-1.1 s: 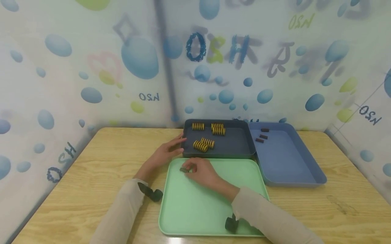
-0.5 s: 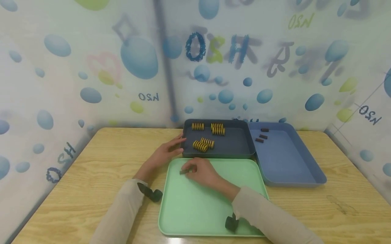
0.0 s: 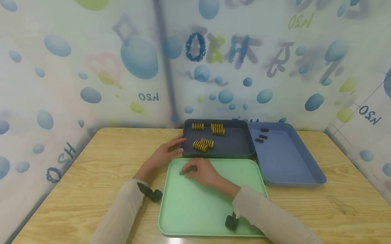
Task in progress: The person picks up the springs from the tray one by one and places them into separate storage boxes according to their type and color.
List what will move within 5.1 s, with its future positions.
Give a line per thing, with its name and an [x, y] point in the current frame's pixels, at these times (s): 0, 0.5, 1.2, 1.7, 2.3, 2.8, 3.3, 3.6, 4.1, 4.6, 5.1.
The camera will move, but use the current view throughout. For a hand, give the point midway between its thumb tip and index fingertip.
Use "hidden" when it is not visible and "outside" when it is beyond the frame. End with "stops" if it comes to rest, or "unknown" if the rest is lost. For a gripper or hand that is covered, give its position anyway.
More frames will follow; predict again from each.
small dark brown spring: [183, 172] [183, 172] [188, 161] [202, 150] [223, 141] [237, 136] [250, 132] [259, 130] [267, 128] [271, 132] [268, 137]
right hand: [180, 173] [180, 174] [185, 163] [200, 152] [219, 143] [233, 138] [246, 132] [256, 131] [264, 127] [268, 133] [266, 137]

